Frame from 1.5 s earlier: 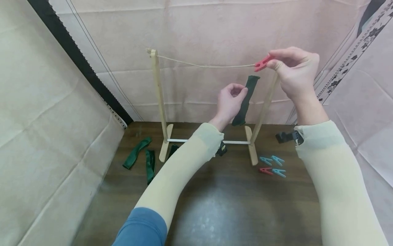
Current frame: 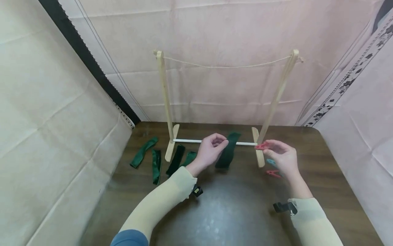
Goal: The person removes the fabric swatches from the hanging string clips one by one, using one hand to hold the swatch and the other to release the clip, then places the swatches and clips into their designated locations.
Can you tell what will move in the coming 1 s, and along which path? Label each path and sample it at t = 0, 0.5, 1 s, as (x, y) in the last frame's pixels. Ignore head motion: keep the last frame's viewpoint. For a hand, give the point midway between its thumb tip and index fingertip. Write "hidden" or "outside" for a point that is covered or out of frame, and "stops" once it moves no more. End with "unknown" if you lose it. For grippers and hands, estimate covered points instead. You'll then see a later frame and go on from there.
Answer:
dark green fabric swatch: (228, 151) (209, 155) (209, 166)
red clothespin: (262, 146) (271, 157) (270, 167)
left hand: (226, 141) (206, 148) (205, 152)
right hand: (264, 146) (272, 157) (273, 167)

